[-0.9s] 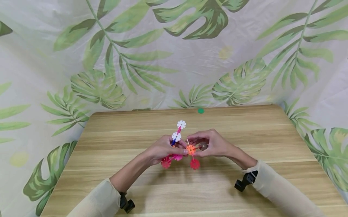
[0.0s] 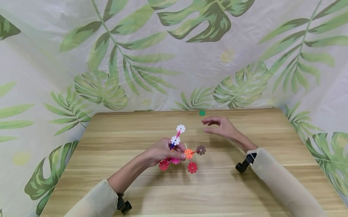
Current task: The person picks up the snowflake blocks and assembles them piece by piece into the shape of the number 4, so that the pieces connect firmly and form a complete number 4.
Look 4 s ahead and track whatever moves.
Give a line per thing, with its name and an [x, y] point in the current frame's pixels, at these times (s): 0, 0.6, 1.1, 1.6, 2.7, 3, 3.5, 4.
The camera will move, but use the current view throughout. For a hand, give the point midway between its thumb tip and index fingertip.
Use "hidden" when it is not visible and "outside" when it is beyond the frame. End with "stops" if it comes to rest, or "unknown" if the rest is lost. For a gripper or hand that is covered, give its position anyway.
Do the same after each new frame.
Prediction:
green snowflake block: [202, 113] [202, 113] [202, 112] [202, 113] [204, 116] [203, 118] [202, 122] [198, 129]
right hand: [197, 125] [197, 115] [196, 114] [195, 113] [197, 115] [197, 117] [196, 121] [193, 128]

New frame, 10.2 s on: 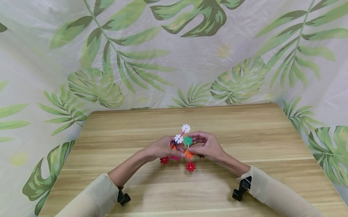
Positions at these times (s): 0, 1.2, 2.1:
left hand: [179, 152] [180, 142] [179, 147]

